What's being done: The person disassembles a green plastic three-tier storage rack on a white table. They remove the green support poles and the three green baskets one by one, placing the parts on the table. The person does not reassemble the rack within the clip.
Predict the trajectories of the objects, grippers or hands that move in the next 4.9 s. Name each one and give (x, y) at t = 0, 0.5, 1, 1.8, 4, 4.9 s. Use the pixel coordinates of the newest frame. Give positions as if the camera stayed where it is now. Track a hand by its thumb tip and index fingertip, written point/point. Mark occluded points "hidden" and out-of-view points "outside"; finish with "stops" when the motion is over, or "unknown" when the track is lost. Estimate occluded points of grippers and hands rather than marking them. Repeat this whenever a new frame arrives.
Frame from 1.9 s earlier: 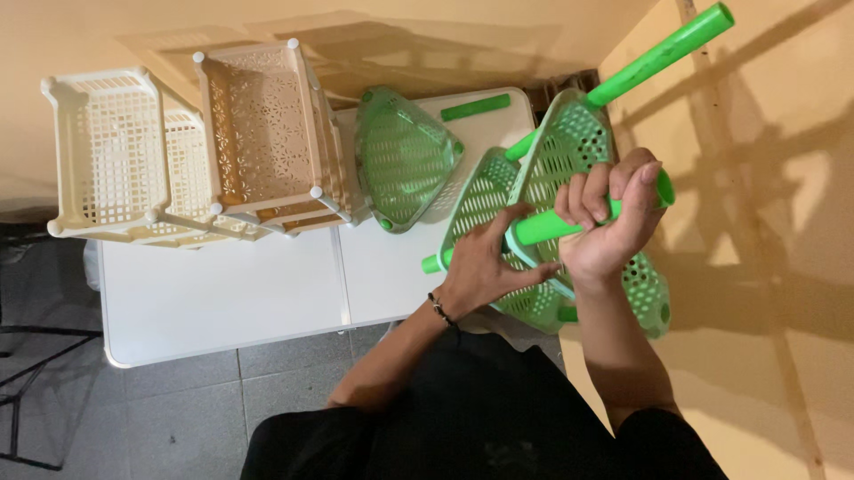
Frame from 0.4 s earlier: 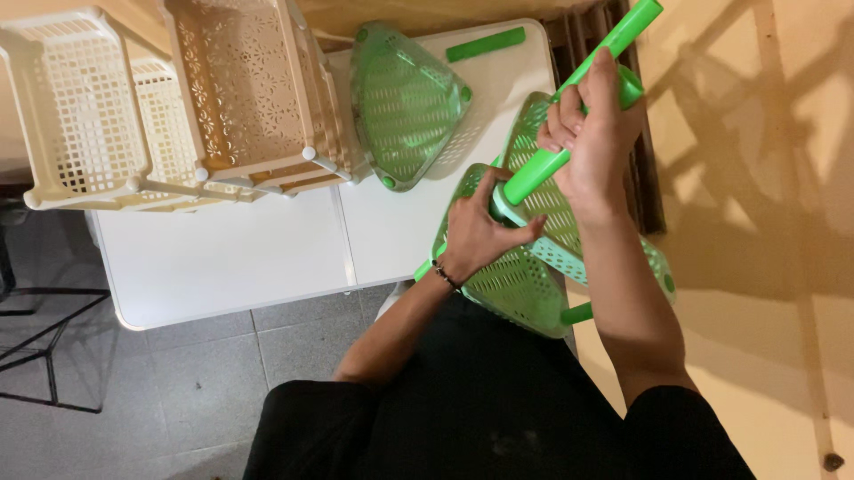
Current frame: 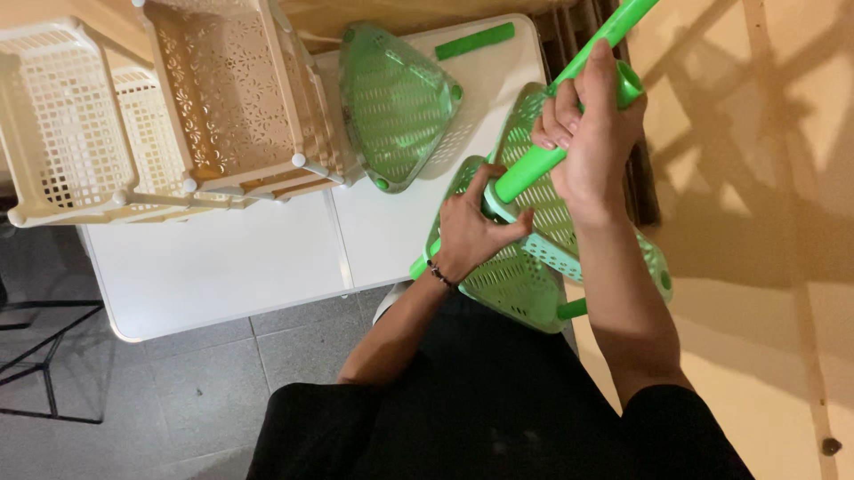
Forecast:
green support pole: (564, 139) (688, 64) (532, 5) (477, 79) (506, 35) (506, 35)
green support pole: (607, 35) (608, 43) (729, 69) (723, 107) outside outside
green triangular basket: (558, 207) (563, 208) (611, 230) (647, 159) (589, 158) (586, 106)
green basket with poles and legs: (504, 273) (500, 282) (516, 217) (538, 190) (498, 158) (473, 112)
left hand: (534, 213)/(504, 173) (517, 239)/(494, 199) (563, 281)/(555, 225) (601, 284)/(611, 227) (536, 223)/(519, 193) (497, 180)/(460, 128)
right hand: (608, 39)/(589, 93) (806, 7)/(764, 27) outside (506, 57)/(502, 65) outside outside

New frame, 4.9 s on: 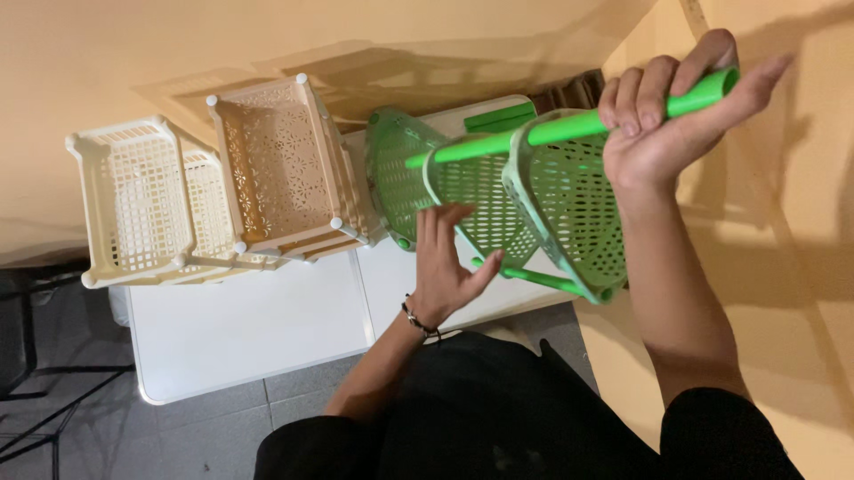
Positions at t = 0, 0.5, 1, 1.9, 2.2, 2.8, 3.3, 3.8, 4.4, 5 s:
green support pole: (621, 113) (595, 199) (560, 204) (681, 183) (704, 171) (538, 146) (519, 136) (516, 133) (514, 133) (517, 127)
green triangular basket: (574, 200) (559, 195) (552, 229) (510, 202) (457, 165) (415, 163) (395, 170) (397, 170) stops
green basket with poles and legs: (483, 203) (473, 226) (489, 280) (473, 303) hidden hidden hidden hidden hidden hidden
left hand: (503, 254)/(470, 211) (549, 282)/(524, 203) (520, 259)/(512, 224) (438, 267)/(431, 239) (417, 271)/(388, 244) (410, 271)/(371, 256) (395, 281)/(361, 271) stops
right hand: (793, 71)/(678, 109) (747, 150)/(651, 186) (665, 137)/(615, 192) (792, 150)/(740, 165) (793, 161)/(758, 149) (553, 159)/(540, 164) (521, 163)/(514, 168) (503, 169)/(496, 171) (497, 166)/(494, 171) (495, 158)/(493, 160)

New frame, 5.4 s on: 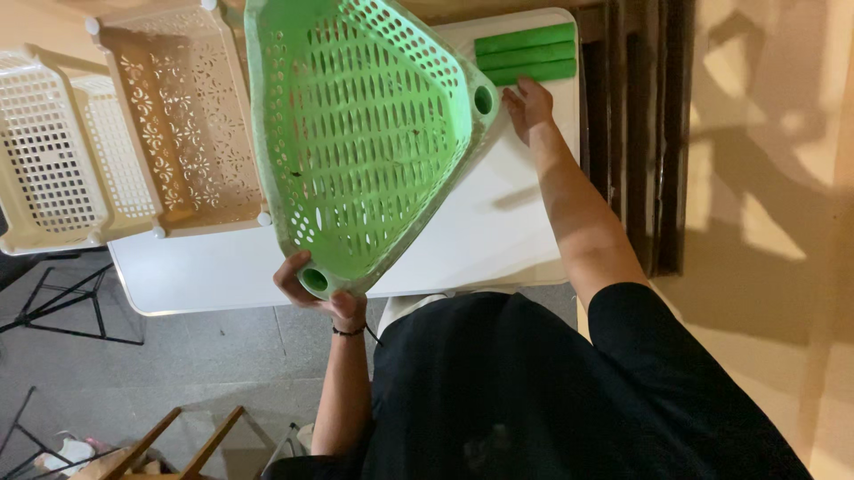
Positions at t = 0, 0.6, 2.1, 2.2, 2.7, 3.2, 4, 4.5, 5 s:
green triangular basket: (362, 136) (390, 128) (522, 242) (525, 241) (517, 252) (528, 250) (544, 243) (538, 233) (494, 235)
green basket with poles and legs: hidden hidden (423, 323) (426, 321) (444, 310) (438, 293) (431, 274) (420, 257) (424, 252)
left hand: (334, 295)/(306, 259) (342, 293)/(311, 235) (468, 321)/(443, 254) (466, 320)/(441, 242) (482, 301)/(470, 274) (489, 306)/(464, 265) (491, 315)/(459, 282) (485, 311)/(446, 267) (483, 322)/(467, 287)
right hand: (523, 74)/(520, 73) (523, 126)/(502, 103) (476, 313)/(481, 296) (477, 313)/(482, 297) (499, 294)/(493, 286) (517, 301)/(494, 297) (541, 295)/(511, 298) (515, 292)/(501, 301) (468, 364)/(502, 268)

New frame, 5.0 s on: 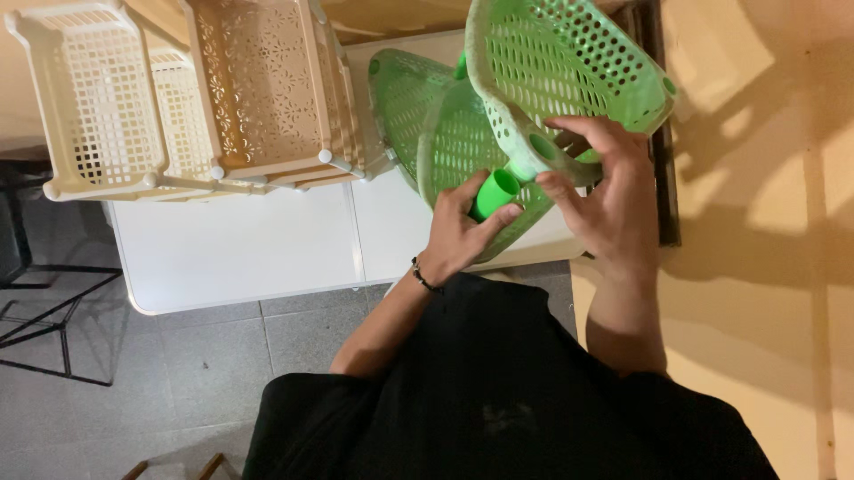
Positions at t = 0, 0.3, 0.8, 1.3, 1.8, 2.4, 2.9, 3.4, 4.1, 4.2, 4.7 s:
green triangular basket: (560, 73) (558, 69) (586, 99) (581, 141) (605, 140) (591, 128) (581, 135) (570, 146) (571, 135) (575, 134) (588, 119)
green basket with poles and legs: (474, 160) (464, 146) (499, 180) (500, 213) (508, 223) (491, 203) (489, 210) (477, 225) (477, 220) (477, 215) (485, 196)
left hand: (527, 212)/(507, 196) (560, 236)/(532, 213) (496, 170)/(469, 137) (484, 106)/(469, 70) (527, 174)/(500, 116) (524, 193)/(505, 146) (523, 191)/(507, 132) (522, 192)/(510, 130) (520, 198)/(497, 120) (518, 197)/(483, 114) (506, 200)/(468, 159)
right hand: (544, 181)/(554, 131) (516, 157)/(551, 115) (599, 213)/(611, 192) (640, 251)/(649, 217) (534, 181)/(540, 133) (538, 182)/(540, 146) (535, 180)/(540, 143) (535, 180)/(544, 142) (553, 173)/(562, 134) (552, 176)/(559, 138) (540, 196)/(540, 165)

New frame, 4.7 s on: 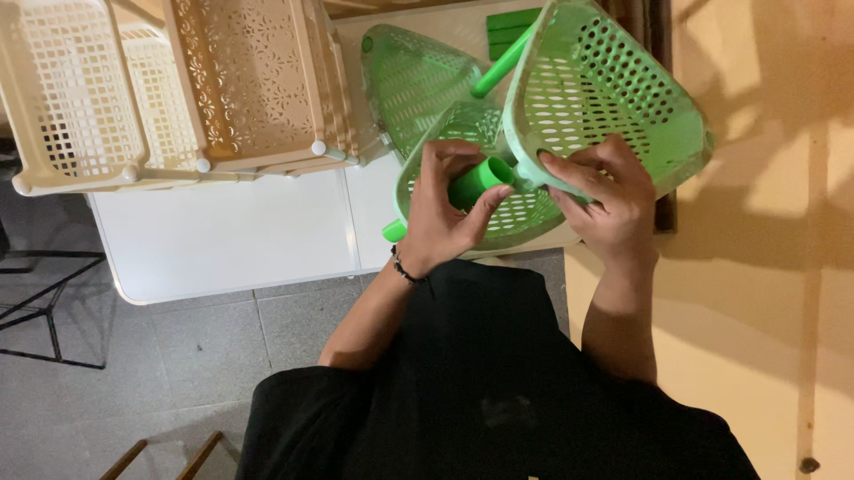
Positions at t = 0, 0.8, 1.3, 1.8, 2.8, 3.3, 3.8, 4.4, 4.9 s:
green triangular basket: (600, 100) (626, 68) (564, 88) (564, 94) (569, 102) (614, 90) (680, 106) (657, 106) (655, 106)
green basket with poles and legs: (487, 184) (537, 174) (497, 210) (496, 197) (496, 194) (545, 204) (559, 165) (544, 165) (529, 166)
left hand: (509, 188)/(469, 143) (555, 235)/(503, 190) (448, 82)/(411, 53) (461, 101)/(469, 101) (512, 153)/(484, 154) (550, 194)/(507, 184) (563, 213)/(529, 211) (534, 227)/(512, 212) (438, 190)/(416, 198)
right hand: (544, 182)/(547, 151) (491, 231)/(503, 187) (568, 263)/(564, 252) (638, 229)/(637, 208) (551, 185)/(577, 161) (593, 178)/(618, 163) (640, 184)/(679, 169) (625, 187)/(660, 173) (621, 179)/(659, 170)

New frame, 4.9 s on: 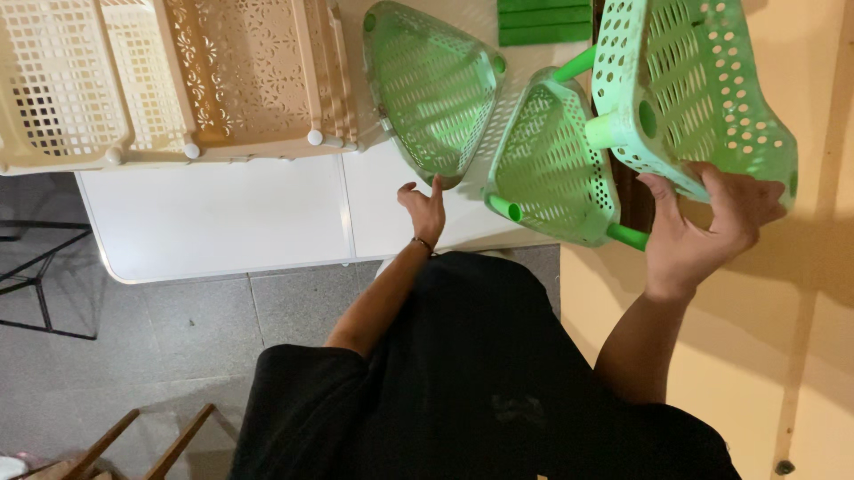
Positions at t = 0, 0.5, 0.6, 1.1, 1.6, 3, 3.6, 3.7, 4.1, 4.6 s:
green triangular basket: (687, 104) (672, 103) (668, 103) (641, 99) (626, 97) (571, 136) (497, 83) (481, 80) (448, 79) (442, 80)
green triangular basket: (430, 91) (432, 85) (434, 83) (433, 76) (426, 78) (359, 39) (359, 39) (359, 39) hidden hidden
left hand: (443, 175)/(419, 182) (435, 174)/(417, 168) (429, 166)/(412, 158) (414, 158)/(402, 149) (408, 161)/(394, 146) (432, 101)/(431, 67) (408, 140)/(392, 124) (405, 139)/(387, 125) (399, 134)/(381, 123) (395, 131)/(375, 123)
right hand: (642, 180)/(684, 175) (631, 188)/(671, 177) (629, 189)/(669, 177) (612, 183)/(646, 171) (601, 182)/(633, 171) (636, 189)/(629, 195) (652, 141)/(722, 95) (648, 146)/(712, 100) (605, 159)/(632, 129) (482, 111)/(481, 119)

